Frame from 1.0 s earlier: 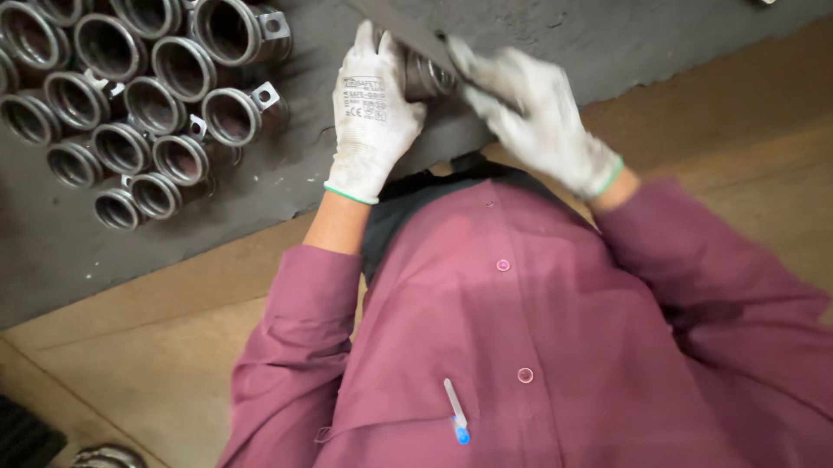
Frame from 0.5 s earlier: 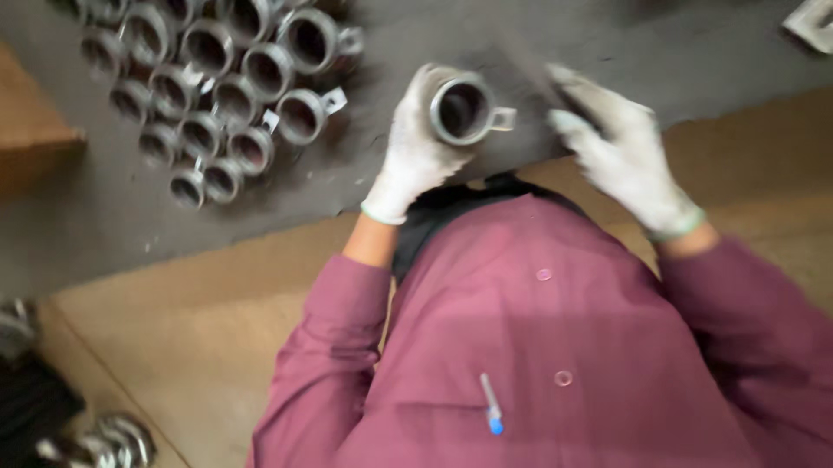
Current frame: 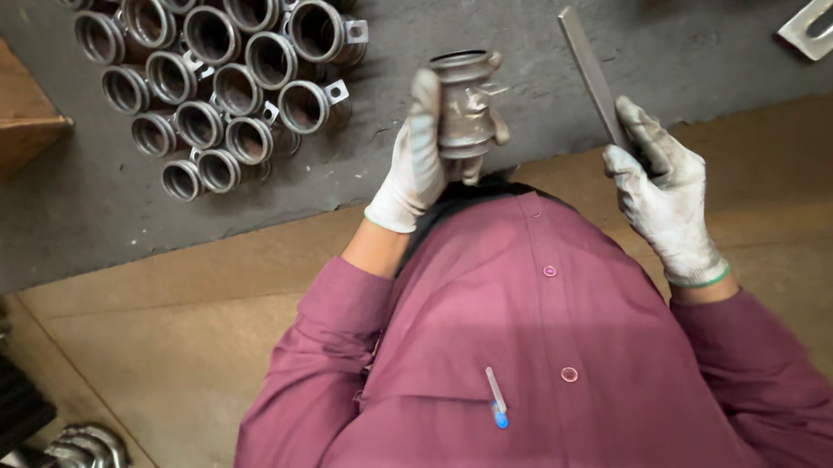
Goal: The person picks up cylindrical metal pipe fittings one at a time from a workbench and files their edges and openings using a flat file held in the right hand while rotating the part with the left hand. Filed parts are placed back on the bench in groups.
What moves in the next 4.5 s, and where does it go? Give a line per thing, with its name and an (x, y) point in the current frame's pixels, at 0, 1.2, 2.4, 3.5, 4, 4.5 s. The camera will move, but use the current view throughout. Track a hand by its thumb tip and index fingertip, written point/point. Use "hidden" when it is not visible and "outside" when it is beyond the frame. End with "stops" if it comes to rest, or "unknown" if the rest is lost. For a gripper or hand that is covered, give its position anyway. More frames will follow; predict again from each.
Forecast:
flat metal file: (596, 86) (461, 137) (706, 28) (621, 29) (639, 68) (665, 38)
cylindrical metal pipe fitting with tab: (465, 104) (494, 132) (427, 174) (285, 158) hidden hidden
left hand: (418, 92)/(491, 72) (447, 94)/(501, 83) (420, 171)/(453, 147) (264, 122)/(264, 152) unknown
right hand: (613, 156)/(626, 117) (558, 206)/(521, 144) (721, 97)/(732, 61) (647, 86)/(659, 62) (641, 106)/(657, 77) (668, 80)/(661, 75)

